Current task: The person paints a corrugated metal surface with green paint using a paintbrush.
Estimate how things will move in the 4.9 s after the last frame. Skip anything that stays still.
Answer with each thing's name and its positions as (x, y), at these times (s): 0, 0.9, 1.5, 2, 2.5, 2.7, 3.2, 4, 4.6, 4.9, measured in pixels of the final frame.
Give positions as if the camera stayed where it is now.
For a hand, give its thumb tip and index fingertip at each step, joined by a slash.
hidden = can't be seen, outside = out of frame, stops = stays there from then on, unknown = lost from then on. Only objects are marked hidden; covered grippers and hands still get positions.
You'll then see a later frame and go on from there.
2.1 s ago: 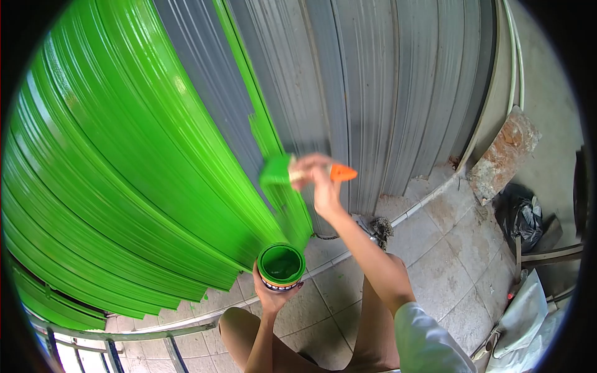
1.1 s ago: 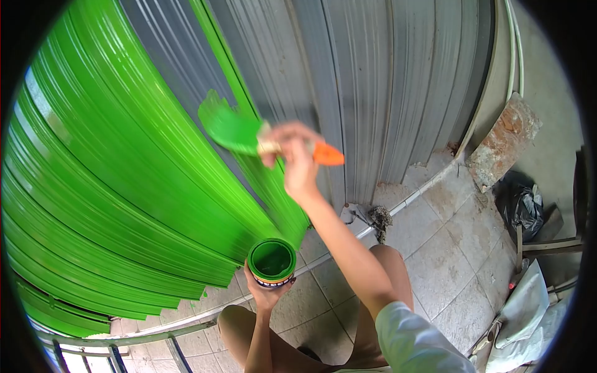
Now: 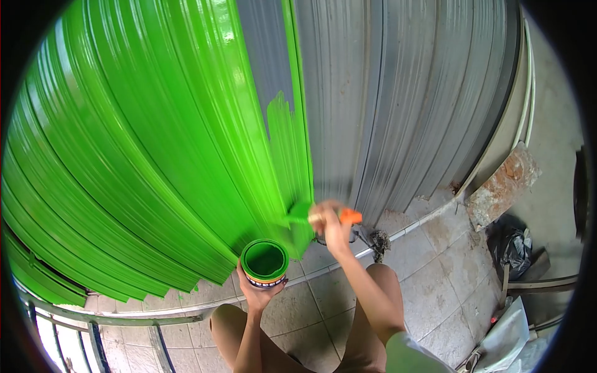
paintbrush with orange-tipped handle: (322, 216) (325, 164) (328, 176) (331, 195) (324, 57) (342, 149) hidden hidden hidden hidden
open can of green paint: (264, 263) (262, 266) (263, 263) (210, 260) hidden hidden hidden hidden hidden hidden
left hand: (286, 283)/(245, 257) (283, 285)/(244, 259) (286, 284)/(244, 256) (253, 296)/(189, 249) unknown
right hand: (322, 207)/(317, 213) (324, 163)/(314, 166) (330, 167)/(322, 174) (340, 188)/(332, 194) (344, 59)/(330, 57) (351, 141)/(341, 142) unknown

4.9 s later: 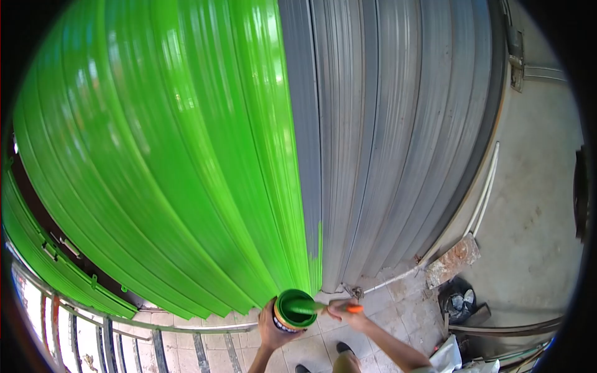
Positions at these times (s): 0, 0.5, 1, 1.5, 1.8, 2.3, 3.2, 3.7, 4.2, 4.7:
paintbrush with orange-tipped handle: (323, 308) (341, 281) (329, 269) (325, 271) (325, 272) (325, 273) (325, 255) (325, 260) (333, 210) (324, 246)
open can of green paint: (294, 311) (319, 284) (306, 310) (310, 315) (312, 317) (311, 319) (313, 326) (314, 329) (314, 329) (312, 334)
left hand: (304, 330)/(274, 300) (330, 294)/(304, 280) (319, 318)/(290, 309) (323, 323)/(295, 313) (325, 325)/(297, 315) (323, 327)/(295, 316) (327, 338)/(296, 321) (331, 340)/(297, 325) (331, 341)/(298, 325) (327, 345)/(296, 330)
right hand: (328, 312)/(320, 309) (349, 285)/(342, 283) (331, 271)/(326, 271) (328, 274)/(323, 272) (326, 273)/(322, 273) (328, 275)/(324, 275) (326, 254)/(321, 255) (328, 261)/(323, 262) (338, 214)/(331, 201) (320, 246)/(318, 244)

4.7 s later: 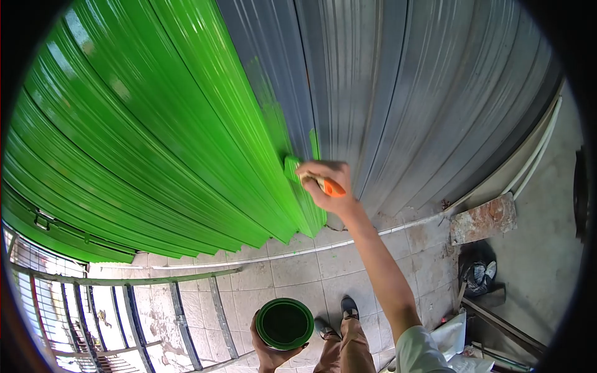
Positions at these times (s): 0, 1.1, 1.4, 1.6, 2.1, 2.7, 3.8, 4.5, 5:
paintbrush with orange-tipped handle: (312, 177) (330, 258) (317, 259) (313, 259) (329, 247) (337, 251) (313, 12) outside (305, 92)
open can of green paint: (285, 324) (277, 262) (276, 261) (280, 259) (285, 255) (297, 251) (256, 339) (212, 367) (165, 333)
left hand: (305, 345)/(262, 315) (286, 275)/(249, 245) (283, 271)/(254, 242) (286, 270)/(259, 240) (292, 270)/(258, 236) (308, 272)/(270, 238) (290, 363)/(247, 329) outside/(200, 363) outside/(149, 322)
right hand: (306, 177)/(302, 173) (312, 253)/(321, 261) (291, 261)/(312, 264) (292, 261)/(313, 262) (311, 253)/(305, 238) (341, 261)/(333, 256) (327, 21)/(307, 16) outside (299, 87)/(289, 96)

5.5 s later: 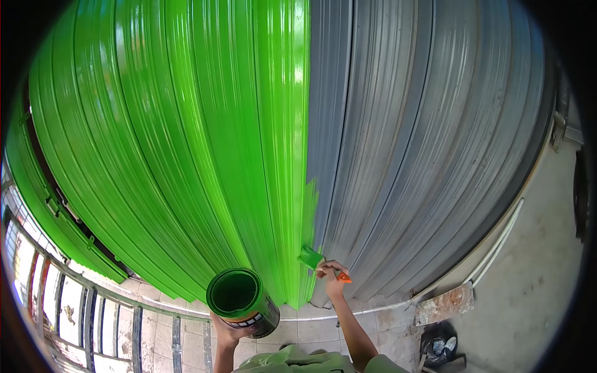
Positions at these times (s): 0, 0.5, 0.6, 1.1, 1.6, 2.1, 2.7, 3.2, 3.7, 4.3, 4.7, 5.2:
paintbrush with orange-tipped handle: (324, 265) (336, 205) (330, 232) (342, 183) (333, 232) (330, 246) (391, 257) (378, 264) (375, 264) (371, 264) (352, 271) (336, 273)
open can of green paint: (241, 301) (243, 294) (244, 295) (265, 301) (283, 320) (305, 319) (332, 291) (341, 287) (332, 287) (322, 286) (313, 287) (298, 276)
left hand: (256, 327)/(237, 293) (252, 319)/(237, 289) (255, 320)/(240, 289) (282, 327)/(260, 294) (309, 341)/(274, 314) (331, 339)/(294, 311) (334, 308)/(308, 274) (340, 303)/(330, 268) unknown
right hand: (325, 266)/(321, 268) (341, 213)/(335, 211) (333, 238)/(328, 236) (345, 190)/(338, 187) (331, 228)/(325, 232) (328, 246)/(325, 246) (386, 252)/(377, 258) (363, 276)/(365, 279) (361, 273)/(363, 275) (370, 274)/(355, 263) (352, 282)/(337, 271) (341, 268)/(332, 272)

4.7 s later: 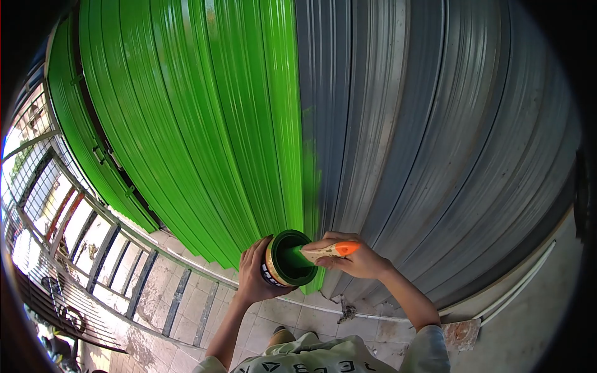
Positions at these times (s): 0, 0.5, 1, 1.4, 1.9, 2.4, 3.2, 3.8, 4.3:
paintbrush with orange-tipped handle: (320, 252) (312, 252) (318, 222) (339, 174) (327, 201) (346, 142) (341, 180) (335, 215) (326, 260)
open can of green paint: (288, 259) (278, 244) (264, 227) (258, 243) (254, 253) (245, 261) (245, 267) (251, 268) (259, 265)
left hand: (294, 284)/(270, 237) (286, 271)/(261, 222) (268, 258)/(252, 206) (259, 273)/(249, 222) (256, 283)/(244, 233) (245, 291)/(237, 243) (244, 295)/(241, 254) (249, 296)/(247, 256) (257, 294)/(256, 253)
right hand: (317, 263)/(304, 246) (317, 248)/(309, 250) (329, 230)/(318, 220) (344, 171)/(336, 169) (331, 206)/(325, 206) (354, 150)/(346, 145) (349, 188)/(344, 183) (335, 211)/(332, 209) (329, 258)/(326, 258)

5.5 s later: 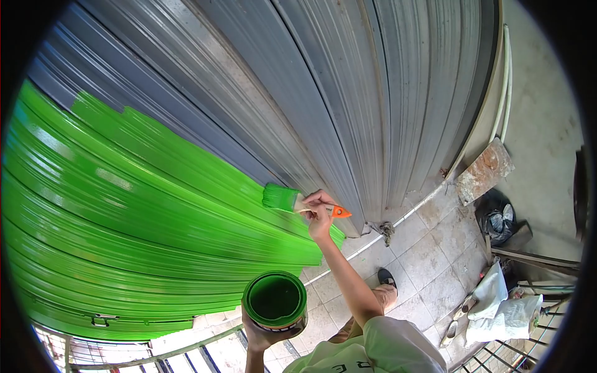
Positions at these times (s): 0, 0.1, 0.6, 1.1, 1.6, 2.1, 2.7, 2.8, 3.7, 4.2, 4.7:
paintbrush with orange-tipped handle: (306, 203) (311, 213) (315, 213) (224, 332) (233, 326) (230, 334) (274, 279) (270, 255) (205, 130) (263, 186) (274, 191)
open can of green paint: (275, 303) (275, 303) (260, 300) (236, 321) (230, 326) (232, 321) (233, 294) (229, 292) (236, 306) (245, 307) (259, 301)
left hand: (297, 330)/(266, 297) (296, 331)/(265, 297) (283, 329)/(235, 286) (257, 332)/(201, 302) (252, 335)/(194, 306) (254, 333)/(195, 303) (263, 321)/(204, 279) (260, 322)/(203, 277) (263, 333)/(215, 292) (269, 333)/(225, 295) (281, 326)/(238, 289)
right hand: (314, 202)/(307, 204) (320, 210)/(314, 213) (322, 199)/(313, 212) (198, 338)/(229, 331) (211, 331)/(235, 328) (202, 326)/(231, 329) (294, 274)/(280, 277) (290, 255)/(274, 256) (219, 143)/(205, 143) (262, 189)/(263, 190) (280, 202)/(266, 190)

